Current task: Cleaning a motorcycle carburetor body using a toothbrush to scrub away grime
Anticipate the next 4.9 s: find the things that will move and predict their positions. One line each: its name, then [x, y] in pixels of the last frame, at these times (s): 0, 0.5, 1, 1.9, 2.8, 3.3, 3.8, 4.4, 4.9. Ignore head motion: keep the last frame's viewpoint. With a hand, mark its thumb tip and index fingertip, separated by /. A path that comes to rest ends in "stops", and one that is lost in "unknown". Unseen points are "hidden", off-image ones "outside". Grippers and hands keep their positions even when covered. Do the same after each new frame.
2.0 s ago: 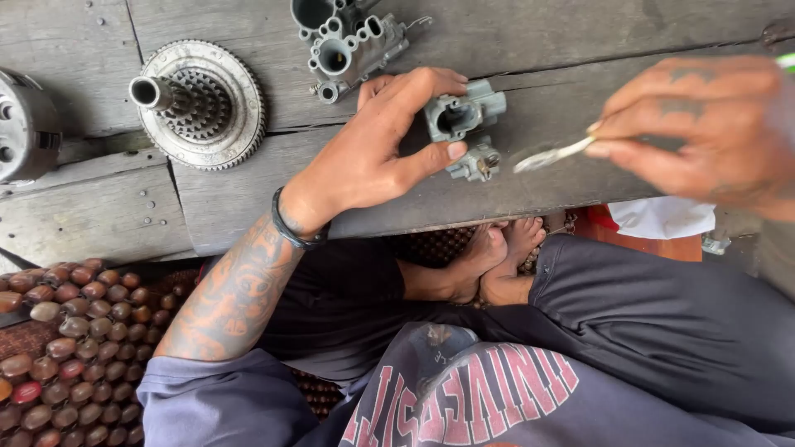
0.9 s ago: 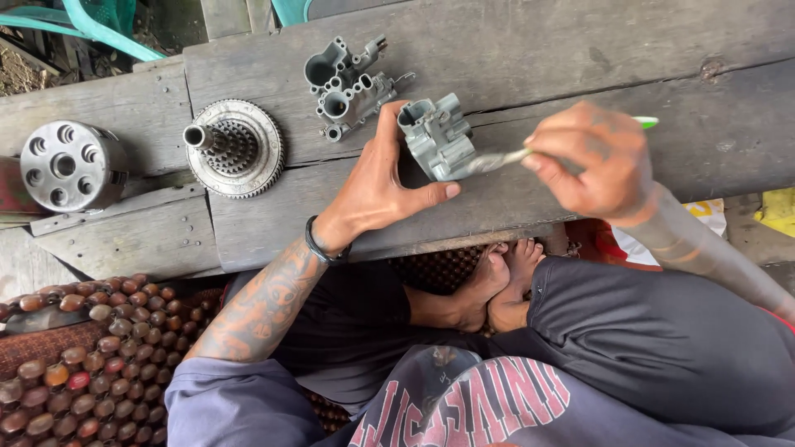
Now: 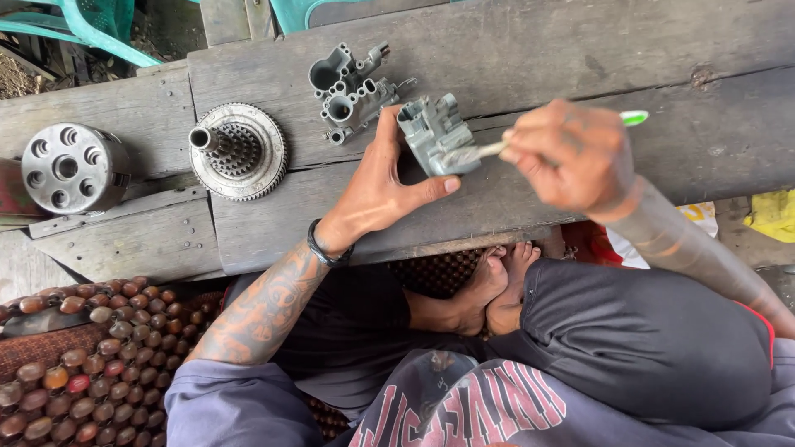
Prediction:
grey metal carburetor body: [437, 135] [430, 127] [434, 132] [437, 151] [449, 154] [455, 158] stops
white and green toothbrush: [544, 138] [556, 128] [559, 131] [607, 104] [589, 126] [575, 136] [578, 128] [572, 137] [569, 138]
left hand: [459, 183]/[428, 118] [451, 173]/[421, 118] [457, 178]/[425, 117] [451, 188]/[415, 120] [469, 188]/[426, 127] [472, 199]/[429, 130] stops
right hand: [502, 149]/[512, 144] [510, 135]/[524, 134] [511, 140]/[519, 136] [558, 106]/[561, 98] [532, 126]/[540, 134] [527, 140]/[532, 143] [527, 139]/[531, 147] [515, 147]/[526, 156] [510, 155]/[522, 160]

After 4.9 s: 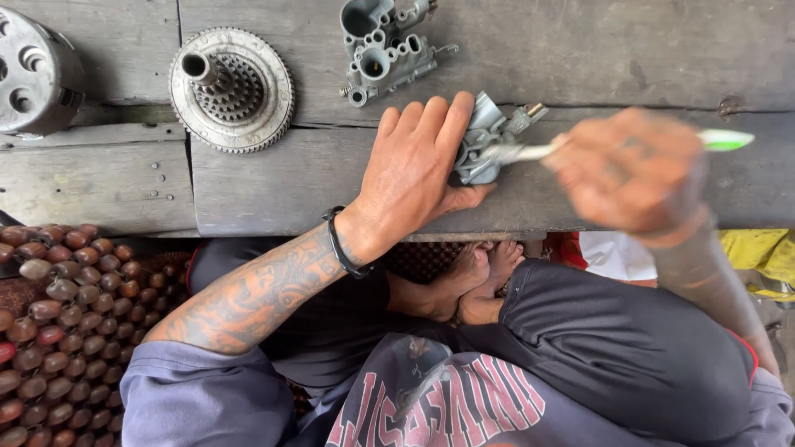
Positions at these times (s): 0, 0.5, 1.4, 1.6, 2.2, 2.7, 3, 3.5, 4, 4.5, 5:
grey metal carburetor body: [484, 140] [487, 139] [488, 142] [487, 142] [484, 147] [487, 149] [489, 149] [490, 154] [494, 154] [490, 152] [487, 148]
white and green toothbrush: [619, 147] [624, 132] [607, 123] [637, 104] [648, 96] [682, 71] [672, 85] [630, 74] [584, 103] [689, 101] [670, 105]
left hand: [492, 191]/[463, 100] [492, 194]/[468, 99] [494, 195]/[473, 102] [494, 193]/[470, 102] [491, 190]/[474, 106] [489, 193]/[474, 107] [487, 187]/[478, 107] [481, 190]/[478, 116] [487, 191]/[486, 113] [484, 190]/[484, 112] [484, 188]/[483, 101]
right hand: [550, 153]/[561, 160] [561, 131]/[568, 133] [538, 123]/[544, 126] [568, 108]/[576, 110] [565, 111]/[570, 119] [598, 90]/[608, 90] [580, 108]/[595, 107] [565, 106]/[577, 100] [548, 128]/[548, 121] [583, 124]/[596, 136] [589, 121]/[600, 123]

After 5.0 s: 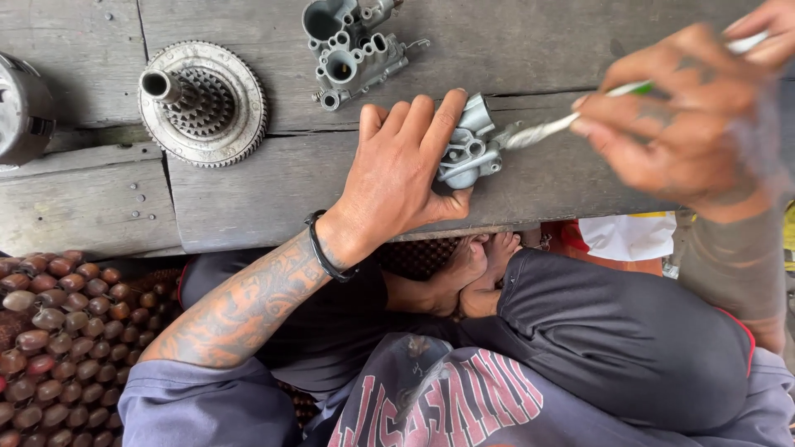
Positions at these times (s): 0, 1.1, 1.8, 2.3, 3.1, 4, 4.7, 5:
grey metal carburetor body: [467, 144] [473, 156] [484, 172] [486, 169] [483, 171] [484, 176] [478, 175] [475, 169]
white and green toothbrush: [652, 84] [660, 58] [667, 96] [650, 106] [677, 112] [616, 144] [621, 130] [606, 139]
left hand: [468, 184]/[458, 96] [456, 191]/[465, 111] [479, 209]/[482, 144] [475, 203]/[486, 123] [471, 199]/[481, 134] [486, 219]/[475, 156] [463, 213]/[474, 151] [457, 211]/[470, 145]
right hand: [570, 107]/[581, 108] [604, 67]/[613, 66] [594, 113]/[612, 111] [563, 112]/[573, 123] [606, 127]/[622, 129] [537, 171]/[539, 168] [534, 155]/[540, 166] [518, 169]/[522, 162]

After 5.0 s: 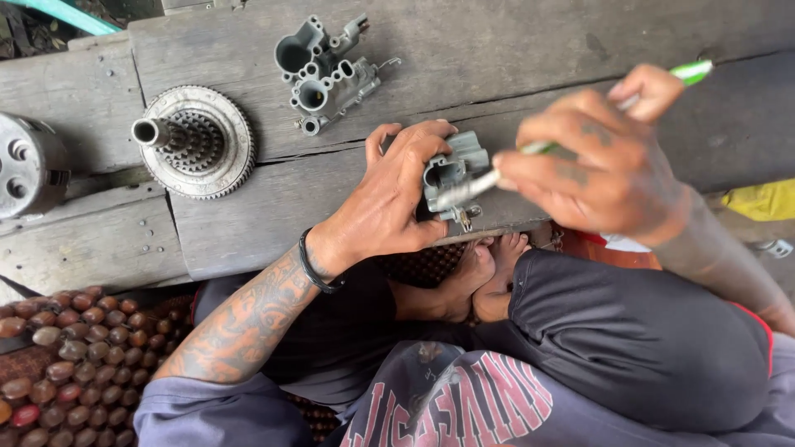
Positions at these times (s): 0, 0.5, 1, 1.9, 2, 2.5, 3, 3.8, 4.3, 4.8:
white and green toothbrush: [574, 137] [635, 81] [612, 93] [611, 95] [573, 135] [633, 90] [590, 108] [624, 101] [582, 129] [592, 122]
right hand: [491, 174]/[494, 166] [554, 104]/[565, 100] [528, 127]/[531, 127] [536, 121]/[541, 123] [497, 172]/[500, 166] [567, 106]/[578, 104] [544, 127]/[550, 119] [558, 108]/[567, 100] [525, 139]/[527, 133] [533, 134]/[534, 128]

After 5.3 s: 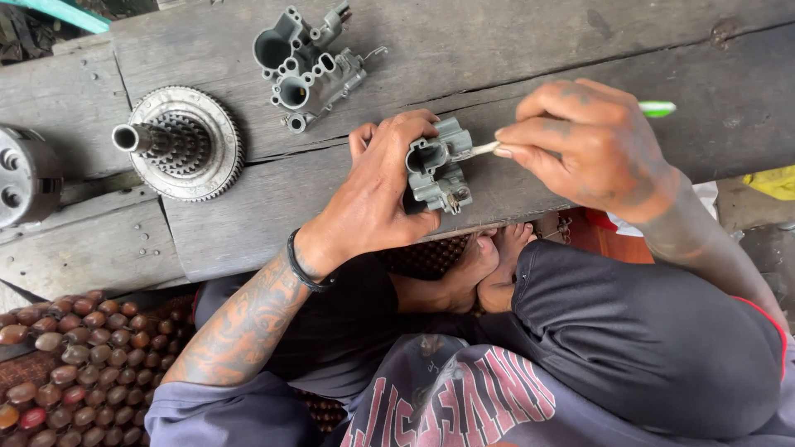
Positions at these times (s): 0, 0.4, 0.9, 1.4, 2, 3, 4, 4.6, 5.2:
grey metal carburetor body: [437, 164] [437, 163] [443, 160] [443, 166] [450, 170] [458, 172] [403, 164] [409, 184] [410, 187]
white and green toothbrush: [555, 134] [558, 144] [632, 157] [551, 167] [566, 158] [543, 198] [535, 180] [524, 189] [535, 155]
left hand: [427, 215]/[433, 136] [427, 212]/[432, 136] [440, 208]/[435, 134] [450, 215]/[436, 134] [474, 212]/[452, 124] [468, 170]/[442, 141] [372, 159]/[358, 163] [404, 195]/[392, 151] [409, 205]/[397, 179]
right hand: [498, 144]/[500, 136] [507, 153]/[512, 145] [588, 148]/[587, 147] [515, 173]/[518, 169] [535, 166]/[528, 159] [506, 217]/[498, 199] [494, 210]/[495, 176] [477, 229]/[478, 191] [477, 195]/[486, 177]

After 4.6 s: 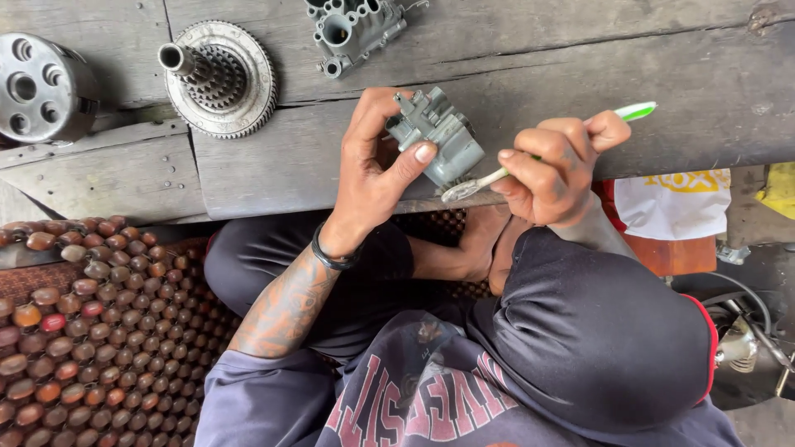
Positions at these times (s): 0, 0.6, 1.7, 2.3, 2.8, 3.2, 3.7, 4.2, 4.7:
grey metal carburetor body: [436, 135] [437, 137] [444, 154] [448, 154] [443, 150] [442, 159] [435, 142] [429, 147] [402, 164]
white and green toothbrush: [549, 151] [565, 115] [580, 113] [603, 95] [594, 110] [581, 118] [566, 119] [532, 143] [547, 125]
left hand: [430, 144]/[422, 102] [436, 152]/[424, 130] [437, 169]/[431, 148] [445, 170]/[432, 143] [439, 165]/[429, 145] [440, 170]/[427, 150] [436, 142]/[429, 105] [439, 132]/[413, 95] [392, 166]/[400, 147]
right hand: [497, 188]/[501, 152] [502, 151]/[512, 137] [506, 150]/[518, 131] [525, 135]/[537, 122] [511, 151]/[522, 134] [521, 152]/[534, 129] [545, 132]/[544, 112] [517, 150]/[509, 124] [498, 160]/[515, 143]

